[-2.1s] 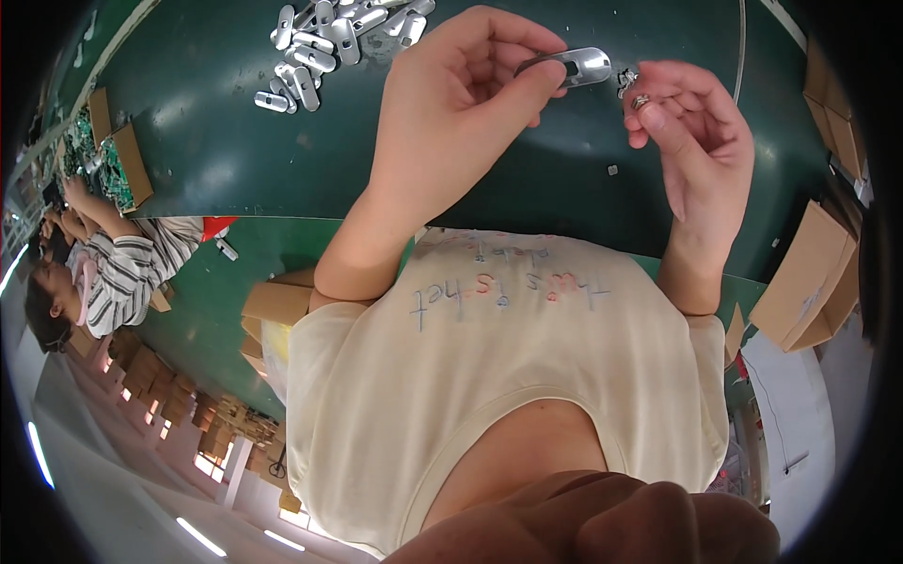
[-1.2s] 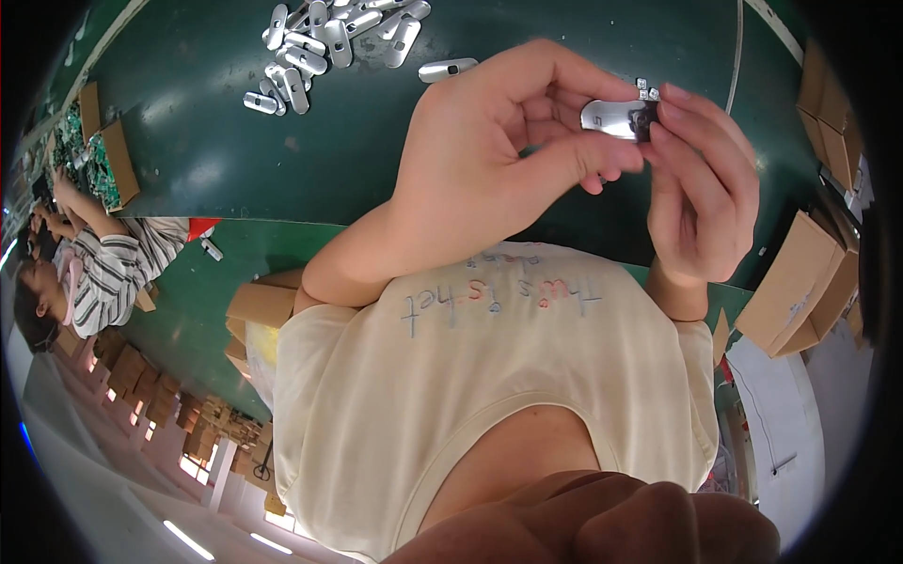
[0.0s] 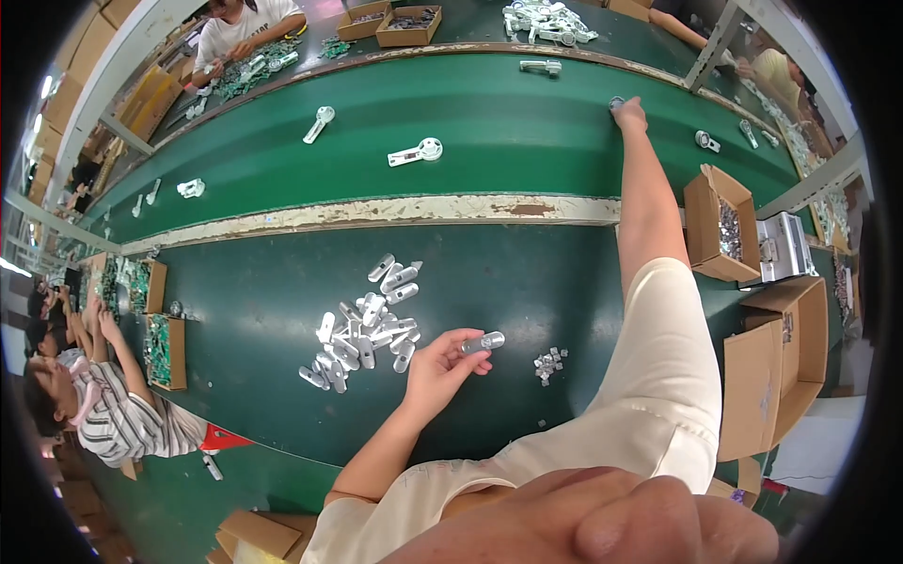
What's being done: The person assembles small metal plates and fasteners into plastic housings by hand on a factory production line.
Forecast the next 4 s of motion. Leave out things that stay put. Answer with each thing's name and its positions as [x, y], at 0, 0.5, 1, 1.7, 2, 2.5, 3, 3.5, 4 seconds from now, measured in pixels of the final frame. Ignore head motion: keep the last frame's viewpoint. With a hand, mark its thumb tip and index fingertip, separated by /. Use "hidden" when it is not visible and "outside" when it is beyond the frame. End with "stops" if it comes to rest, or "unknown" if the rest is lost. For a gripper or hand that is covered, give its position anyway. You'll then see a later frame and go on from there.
silver oval plate: [483, 343] [480, 354] [502, 394] hidden hidden hidden hidden hidden hidden
pale green plastic fan housing: [618, 104] [579, 269] [557, 389] [517, 397] [512, 398] [487, 315] hidden hidden hidden
silver oval plate: [421, 370] [421, 370] [421, 370] [421, 370] [421, 370] [421, 370] [425, 363] [480, 373] [485, 389]
small square metal button: [542, 422] [542, 422] [542, 422] [542, 422] [542, 422] [542, 422] [542, 422] [534, 408] [501, 382]
left hand: [481, 351]/[480, 330] [479, 367]/[476, 342] [496, 411]/[499, 380] [495, 417]/[494, 384] [491, 401]/[490, 376] [468, 387]/[436, 349] [420, 369]/[420, 361] [472, 380]/[477, 365] [484, 395]/[485, 376]
right hand: [606, 104]/[628, 96] [594, 253]/[592, 236] [558, 412]/[574, 363] [515, 412]/[518, 385] [514, 416]/[518, 383] [502, 314]/[503, 299] [504, 234]/[510, 237] [540, 410]/[542, 400] [522, 386]/[514, 376]

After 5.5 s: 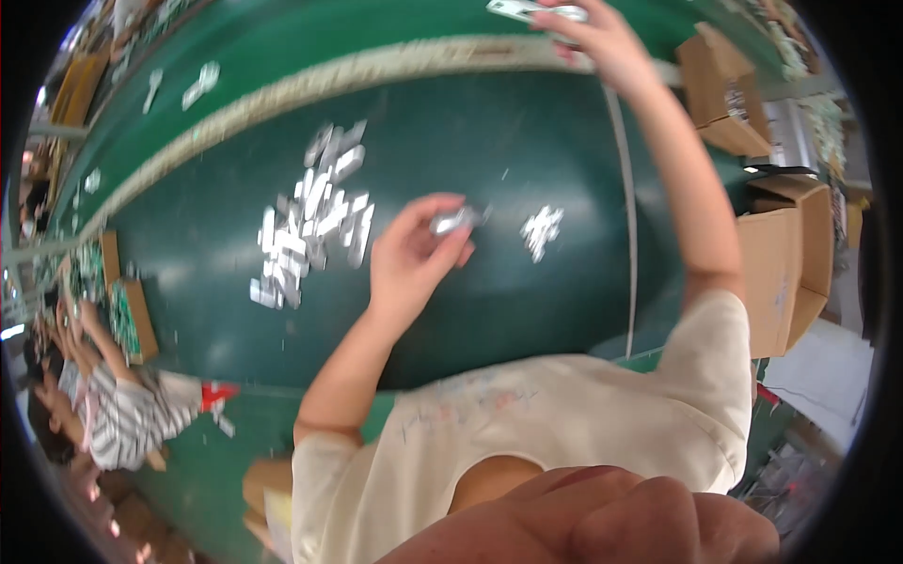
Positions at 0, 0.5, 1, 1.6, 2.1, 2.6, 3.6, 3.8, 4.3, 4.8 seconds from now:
silver oval plate: [457, 220] [499, 284] hidden hidden hidden hidden hidden hidden hidden hidden
pale green plastic fan housing: [538, 11] [577, 269] [555, 278] [545, 280] hidden hidden hidden hidden hidden hidden
silver oval plate: hidden hidden hidden hidden [378, 222] [465, 234] [500, 265] [500, 270] [502, 265] [474, 244]
small square metal button: hidden hidden hidden hidden hidden [551, 249] [510, 261] hidden hidden hidden
left hand: [467, 237]/[460, 204] [505, 291]/[516, 252] [532, 304]/[531, 260] [505, 289]/[506, 269] [380, 238]/[361, 225] [466, 235]/[461, 222] [505, 279]/[489, 253] [514, 283]/[494, 261] [503, 281]/[501, 244] [478, 261]/[472, 236]
right hand: [550, 20]/[555, 15] [569, 293]/[586, 245] [557, 295]/[566, 257] [549, 295]/[555, 266] unknown

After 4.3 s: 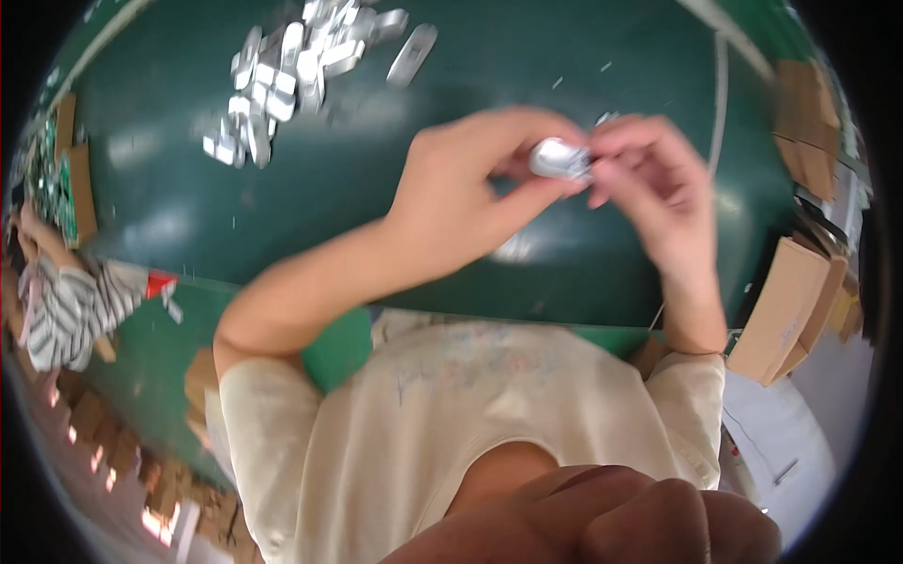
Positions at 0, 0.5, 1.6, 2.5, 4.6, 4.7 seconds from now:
silver oval plate: [562, 159] [517, 126] [501, 129] [527, 116] hidden hidden
pale green plastic fan housing: hidden hidden hidden outside [741, 243] [763, 266]
left hand: [553, 182]/[567, 132] [518, 150]/[518, 115] [502, 151]/[501, 115] [528, 133]/[527, 106] [500, 169]/[507, 131] [507, 169]/[514, 128]
right hand: [604, 170]/[598, 140] [665, 33]/[681, 22] unknown

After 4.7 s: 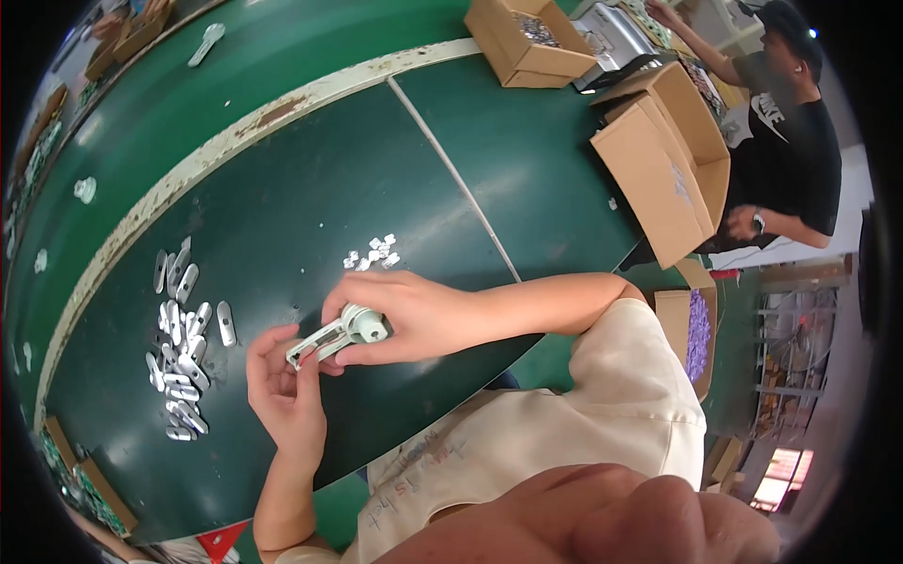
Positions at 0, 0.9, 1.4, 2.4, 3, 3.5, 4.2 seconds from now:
silver oval plate: [226, 323] [224, 318] [293, 300] [308, 313] [302, 324] [292, 301] [289, 307]
small square metal button: hidden hidden [342, 265] [321, 301] hidden hidden hidden
left hand: [310, 349]/[292, 323] [239, 328]/[222, 324] [304, 312]/[301, 298] [312, 321]/[309, 308] [321, 325]/[303, 301] [303, 310]/[286, 287] [296, 312]/[283, 294]
right hand: [350, 351]/[337, 323] [254, 71]/[267, 43] [349, 250]/[339, 239] [337, 305]/[324, 293] [324, 310]/[321, 298] [645, 468]/[425, 473] [710, 154]/[624, 525]

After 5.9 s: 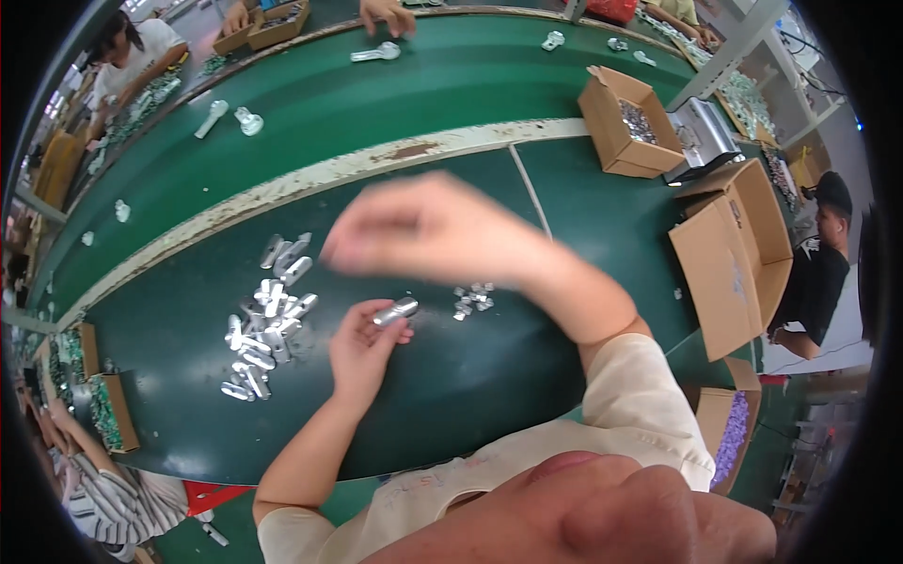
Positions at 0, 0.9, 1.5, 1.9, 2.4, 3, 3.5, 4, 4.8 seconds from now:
silver oval plate: [395, 312] [407, 313] [406, 306] [414, 309] hidden hidden hidden hidden hidden
pale green plastic fan housing: [553, 41] [522, 51] [408, 90] [479, 286] [456, 318] [450, 330] [411, 299] hidden hidden
silver oval plate: hidden hidden hidden hidden hidden hidden hidden [322, 293] [419, 303]
left hand: [395, 324]/[387, 303] [407, 324]/[398, 304] [411, 320]/[403, 297] [412, 330]/[406, 297] [431, 346]/[423, 313] [419, 337]/[417, 313] [399, 311]/[381, 289] [325, 299]/[319, 285] [415, 319]/[414, 299]
right hand: [354, 241]/[345, 241] [456, 58]/[480, 45] [423, 92]/[425, 88] [469, 308]/[460, 262] [465, 331]/[446, 301] [463, 339]/[441, 310] [433, 285]/[427, 269] unknown

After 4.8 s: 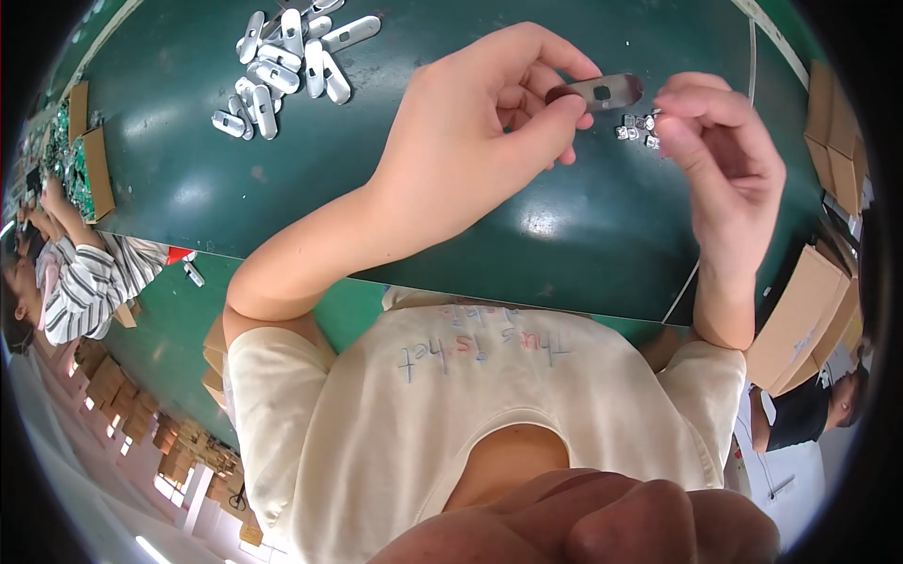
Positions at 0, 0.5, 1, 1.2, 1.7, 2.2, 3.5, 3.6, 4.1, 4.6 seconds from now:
silver oval plate: [595, 93] [616, 124] [611, 113] [584, 109] [544, 83] [536, 55] [512, 88] [513, 89] [548, 67] [596, 125]
small square metal button: [657, 113] [620, 125] [627, 115] hidden hidden hidden hidden hidden hidden hidden
pale green plastic fan housing: hidden hidden hidden hidden hidden hidden hidden hidden [813, 151] [859, 216]
left hand: [578, 112]/[585, 81] [600, 141]/[615, 124] [589, 138]/[604, 90] [577, 132]/[579, 88] [544, 102]/[540, 68] [540, 77]/[535, 48] [508, 99]/[505, 69] [513, 103]/[510, 73] [552, 84]/[547, 53] [596, 157]/[595, 104]
right hand: [664, 130]/[662, 103] [634, 136]/[635, 101] [663, 128]/[643, 97] [641, 108]/[618, 85] [687, 38]/[681, 27] [690, 25]/[701, 12] unknown

